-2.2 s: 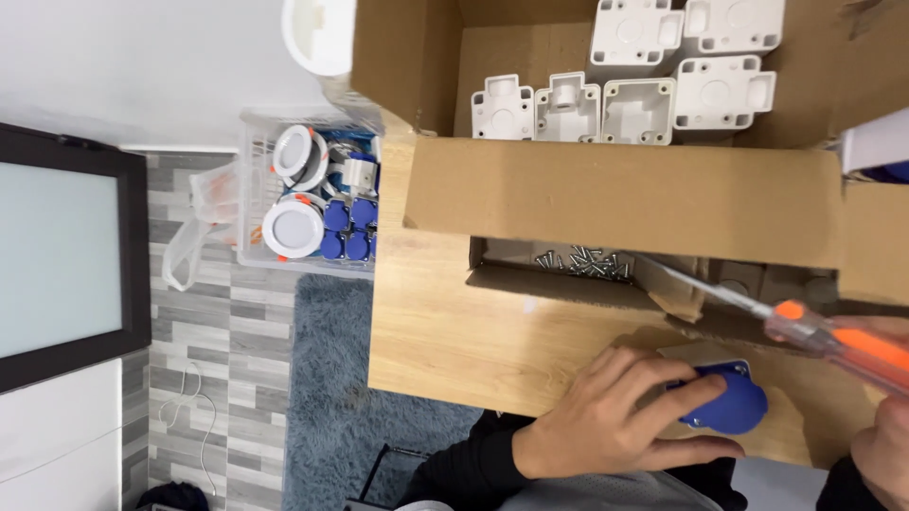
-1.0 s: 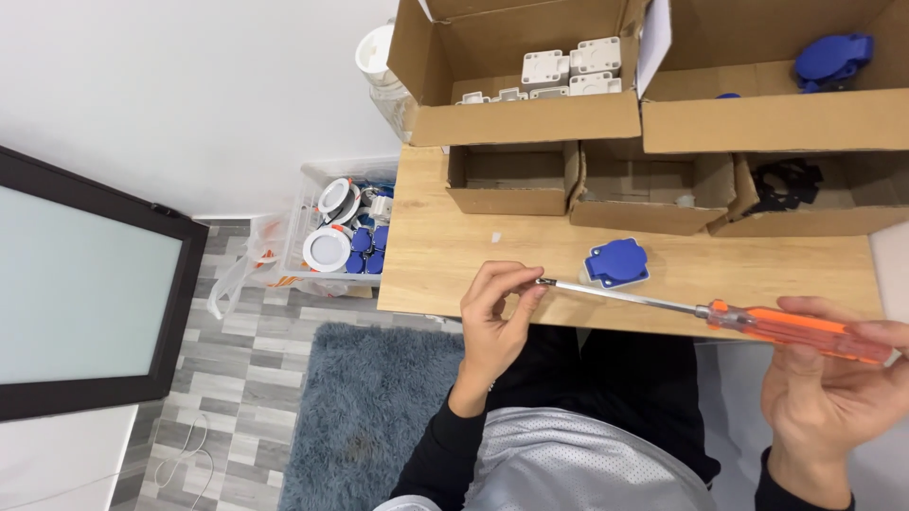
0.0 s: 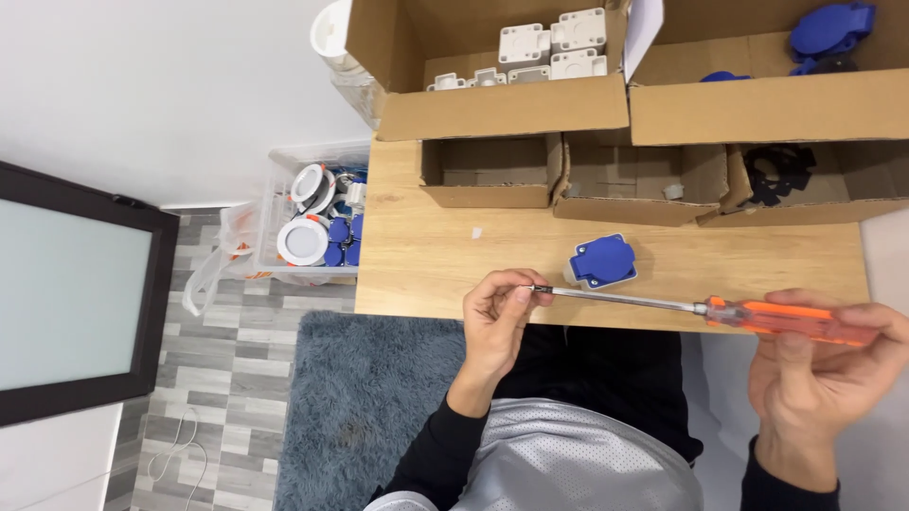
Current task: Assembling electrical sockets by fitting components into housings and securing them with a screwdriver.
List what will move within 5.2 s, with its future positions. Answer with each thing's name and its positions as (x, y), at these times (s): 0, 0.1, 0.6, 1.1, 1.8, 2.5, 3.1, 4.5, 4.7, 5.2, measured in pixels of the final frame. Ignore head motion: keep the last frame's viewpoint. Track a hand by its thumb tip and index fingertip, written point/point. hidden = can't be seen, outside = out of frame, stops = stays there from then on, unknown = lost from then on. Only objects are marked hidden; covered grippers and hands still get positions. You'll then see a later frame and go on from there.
orange-handled screwdriver: (714, 309) (711, 307) (806, 315) (776, 237) (732, 226) (725, 215) (724, 211) (725, 213) (725, 214) (731, 219)
small metal screw: (530, 288) (530, 286) (654, 312) (636, 264) (641, 260) (657, 255) (667, 251) (674, 253) (667, 258) (685, 255)
left hand: (526, 289)/(531, 283) (529, 289)/(533, 283) (598, 286)/(597, 244) (606, 295)/(611, 229) (613, 297)/(614, 233) stops
right hand: (793, 329)/(846, 314) (789, 321)/(841, 308) (908, 317)/(873, 275) (865, 216)/(840, 196) (709, 218)/(827, 141) (750, 224)/(777, 123) (711, 224)/(745, 126) (697, 223)/(729, 163) (655, 217)/(726, 152) (755, 224)/(721, 150)

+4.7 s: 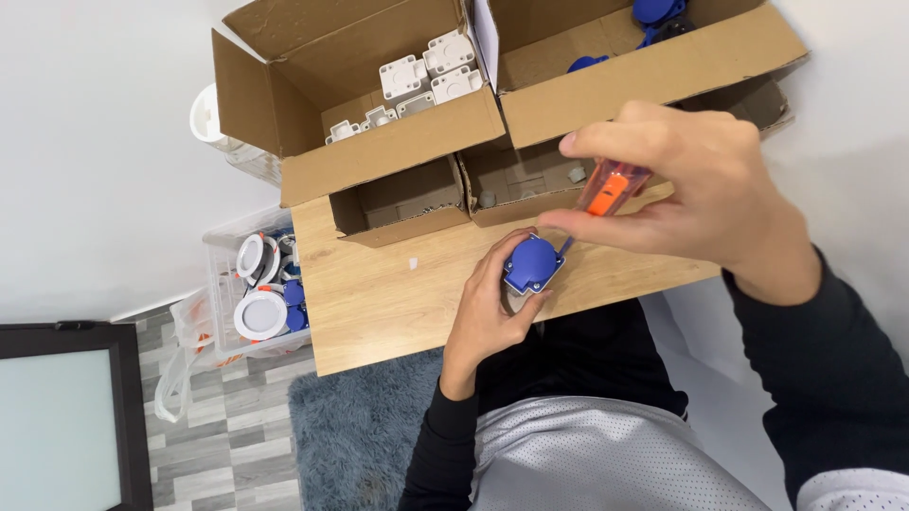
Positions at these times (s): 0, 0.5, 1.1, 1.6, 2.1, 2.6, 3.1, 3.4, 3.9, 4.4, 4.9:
orange-handled screwdriver: (594, 206) (592, 216) (603, 215) (590, 232) (599, 220) (600, 236) (597, 220) (603, 224) (601, 216) (602, 220) (599, 225)
right hand: (539, 223)/(574, 153) (613, 213)/(555, 160) (518, 233)/(562, 156) (598, 230)/(548, 170) (523, 233)/(561, 160) (599, 231)/(552, 175) (520, 215)/(551, 148) (592, 234)/(554, 154) (529, 240)/(566, 154) (608, 226)/(563, 141) (537, 248)/(575, 162)

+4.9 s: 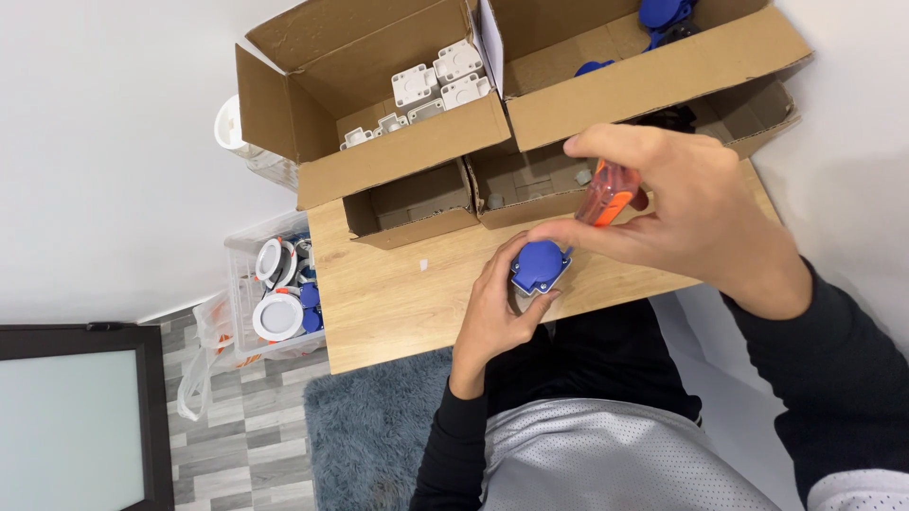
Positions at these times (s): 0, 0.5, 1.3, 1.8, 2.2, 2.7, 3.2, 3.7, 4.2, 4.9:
orange-handled screwdriver: (592, 214) (644, 228) (662, 226) (665, 221) (653, 229) stops
left hand: (559, 291)/(534, 238) (546, 296)/(530, 240) (553, 289)/(536, 248) (570, 292)/(505, 242) (555, 293)/(516, 244) (547, 305)/(532, 256) (554, 307)/(516, 233) (553, 313)/(527, 251) (556, 317)/(521, 243) (559, 317)/(526, 246)
right hand: (539, 243)/(576, 159) (607, 223)/(606, 169) (584, 252)/(577, 236) (575, 252)/(575, 232) (577, 254)/(576, 231) (593, 275)/(588, 237) (564, 297)/(558, 241) (571, 311)/(562, 236) (568, 307)/(558, 246) (570, 307)/(555, 252)

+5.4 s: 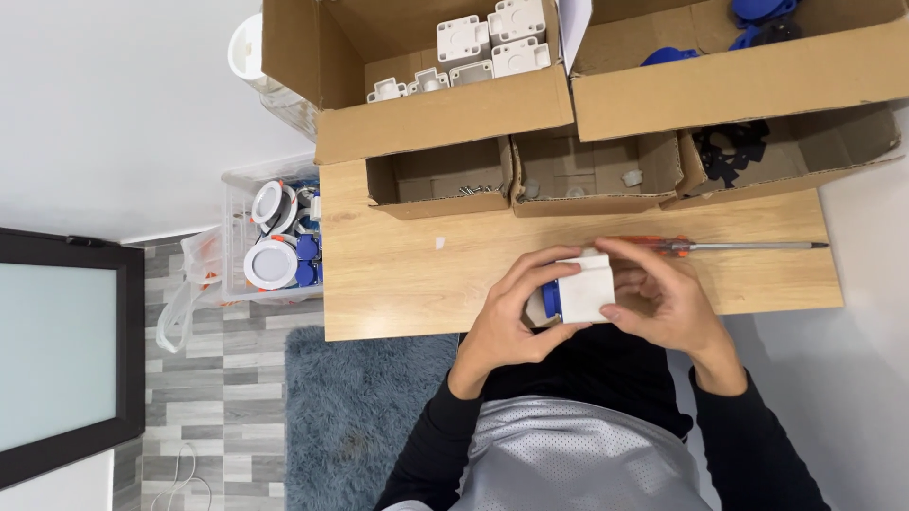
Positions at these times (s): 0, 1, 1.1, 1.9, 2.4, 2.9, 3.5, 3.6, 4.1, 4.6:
white socket housing with blue cover: (579, 291) (573, 293) (571, 293) (577, 293) (575, 301) (578, 291) (581, 293) (579, 295) (551, 298) (402, 286)
left hand: (589, 327)/(578, 260) (580, 330)/(566, 251) (579, 331)/(567, 257) (578, 328)/(569, 262) (577, 336)/(569, 267) (582, 337)/(562, 255) (583, 339)/(570, 271) (586, 341)/(567, 259) (563, 330)/(545, 274) (424, 313)/(389, 274)
right hand: (602, 313)/(603, 240) (592, 327)/(591, 264) (595, 331)/(595, 254) (604, 318)/(600, 249) (598, 329)/(596, 264) (608, 316)/(597, 263) (607, 319)/(603, 255) (605, 321)/(604, 264) (598, 317)/(599, 262) (591, 321)/(583, 278)

